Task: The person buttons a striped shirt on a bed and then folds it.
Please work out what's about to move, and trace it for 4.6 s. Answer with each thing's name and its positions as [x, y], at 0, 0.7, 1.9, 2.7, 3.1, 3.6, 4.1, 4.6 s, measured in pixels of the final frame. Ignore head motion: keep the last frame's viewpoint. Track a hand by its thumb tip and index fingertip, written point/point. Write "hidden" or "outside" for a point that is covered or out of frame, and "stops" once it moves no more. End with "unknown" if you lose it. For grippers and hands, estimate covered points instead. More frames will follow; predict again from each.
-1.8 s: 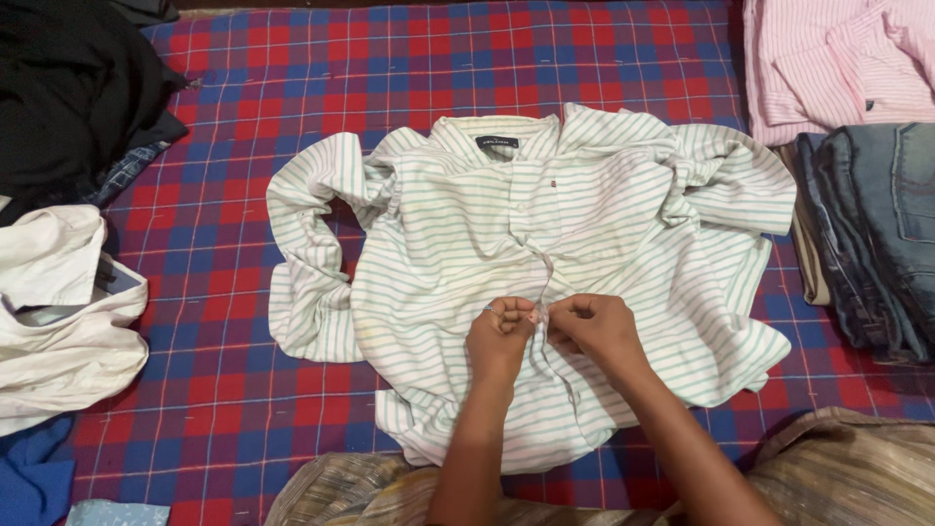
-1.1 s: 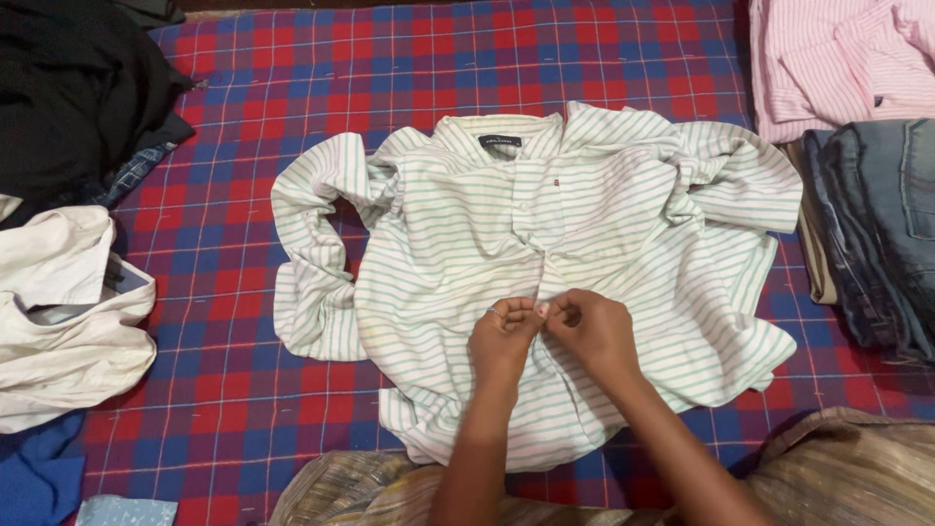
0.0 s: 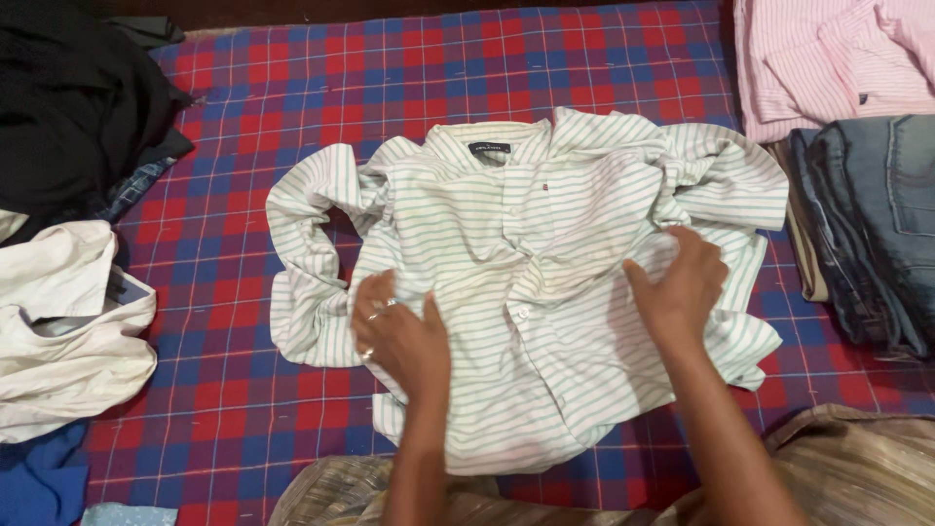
white striped button-up shirt: [526, 285] [537, 287] [519, 259] stops
left hand: [432, 296]/[401, 278] [399, 298]/[374, 294] [515, 331]/[509, 291] [531, 298]/[525, 298] [535, 297]/[531, 298] [536, 299]/[532, 296] [544, 296]/[533, 297] [529, 296]/[523, 299]
right hand: [623, 261]/[657, 231] [712, 230]/[694, 219] [526, 314]/[542, 284] [543, 306]/[555, 298] [543, 301]/[554, 293] [549, 297]/[548, 299] [542, 305]/[554, 303] [536, 305]/[547, 304]

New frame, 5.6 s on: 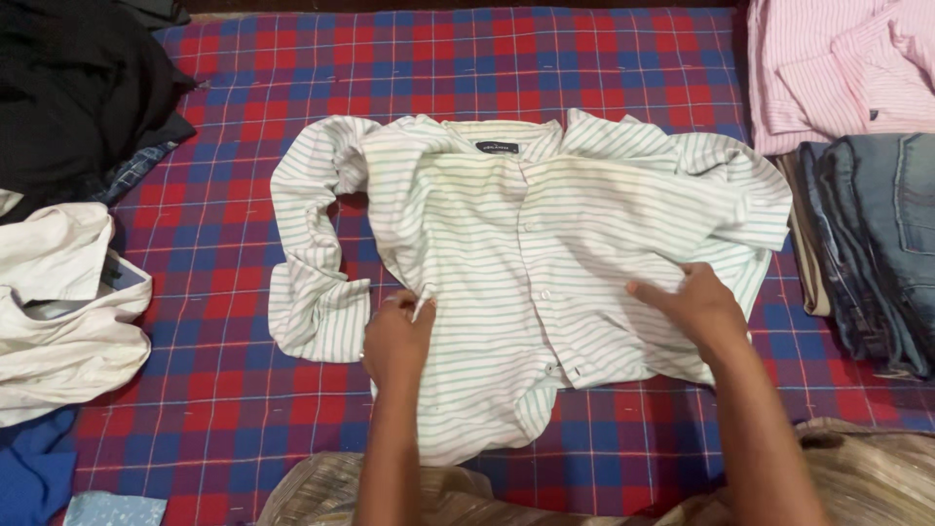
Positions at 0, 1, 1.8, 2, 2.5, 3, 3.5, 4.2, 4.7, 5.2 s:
white striped button-up shirt: [532, 263] [538, 250] [538, 251] [540, 250] [548, 251] [547, 251] [549, 250] [544, 256] [541, 258] [531, 257]
left hand: [434, 302]/[412, 301] [554, 366]/[522, 322] [545, 291]/[542, 291] [551, 294]/[548, 294] [554, 303]/[550, 301] [551, 301]/[550, 299] [545, 302]/[547, 300] [552, 306]/[546, 304] [539, 300]/[524, 294] [479, 264]/[457, 237]
right hand: [630, 292]/[694, 268] [578, 297]/[596, 286] [577, 290]/[577, 285] [565, 293]/[572, 290] [563, 305]/[577, 302] [556, 306]/[569, 300] [561, 308]/[562, 308] [555, 314]/[569, 312] [554, 306]/[554, 312] [634, 257]/[645, 239]

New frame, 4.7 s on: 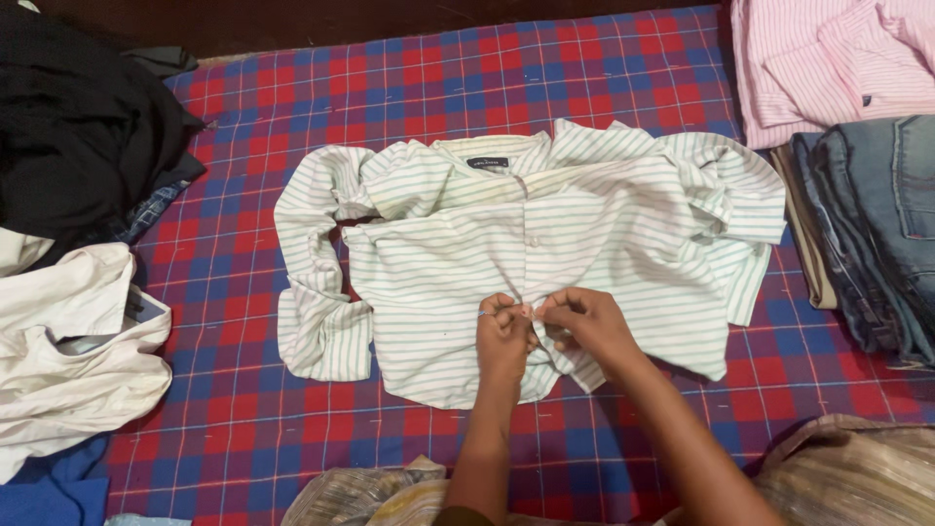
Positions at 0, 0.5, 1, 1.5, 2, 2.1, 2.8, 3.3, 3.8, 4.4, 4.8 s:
white striped button-up shirt: [529, 263] [519, 263] [519, 263] [504, 267] [522, 271] [522, 261] [520, 186] [536, 178] [547, 221] [523, 189] [264, 131]
left hand: [529, 305]/[515, 300] [466, 274]/[442, 249] [458, 186]/[447, 168] [446, 177]/[436, 150] [450, 193]/[418, 181] [442, 179]/[422, 162] outside outside outside outside outside
right hand: [543, 310]/[544, 316] [616, 256]/[625, 239] [543, 197]/[560, 145] [551, 173]/[559, 167] [570, 201]/[584, 155] [571, 184]/[591, 139] outside outside outside outside outside

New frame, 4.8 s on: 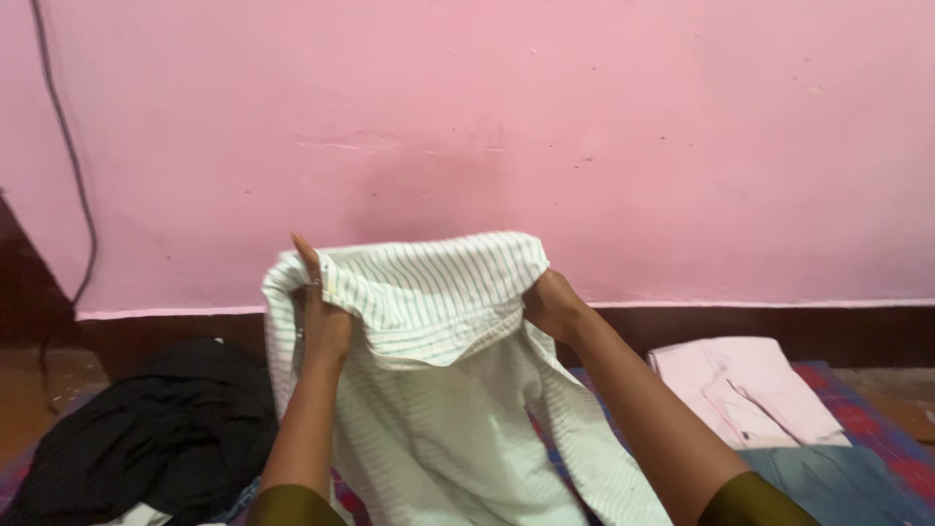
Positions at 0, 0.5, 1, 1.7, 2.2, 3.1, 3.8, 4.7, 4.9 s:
white striped button-up shirt: [446, 387] [339, 382] [370, 421] [313, 381] [355, 423] [368, 429] [457, 456] [469, 457] [509, 472]
left hand: [348, 273]/[317, 248] [280, 318]/[260, 257] [268, 362]/[257, 333] [249, 326]/[244, 298] [247, 368]/[227, 363] [300, 373]/[302, 379] [466, 414]/[463, 395] outside outside
right hand: [519, 252]/[493, 255] [510, 218]/[477, 198] [502, 327]/[509, 339] [473, 249]/[448, 246] [484, 325]/[480, 327] [496, 337]/[493, 337] [546, 410]/[559, 384] [613, 515]/[597, 508] outside/[674, 521]

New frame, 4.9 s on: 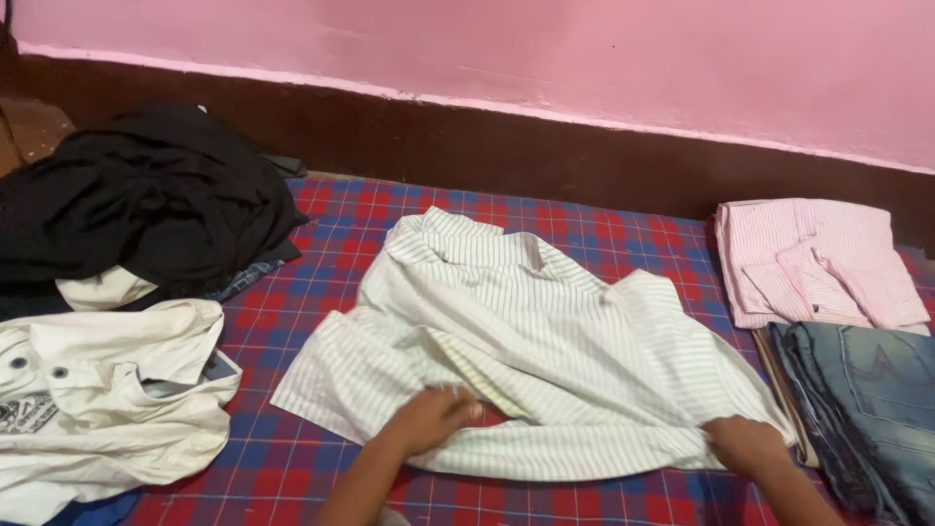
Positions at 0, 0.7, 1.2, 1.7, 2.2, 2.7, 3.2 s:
white striped button-up shirt: [533, 358] [550, 365] [552, 365] [523, 370] [490, 359] [484, 343] [463, 345]
left hand: [475, 420]/[474, 418] [392, 374]/[392, 362] [345, 356]/[306, 363] [247, 371]/[273, 391] [315, 348]/[263, 342] [311, 369]/[285, 361] [249, 380]/[251, 354]
right hand: [709, 441]/[699, 428] [394, 432]/[405, 339] [486, 413]/[491, 377] [435, 484]/[426, 454] [430, 298]/[429, 275] [396, 293]/[415, 247] [371, 251]/[385, 251]

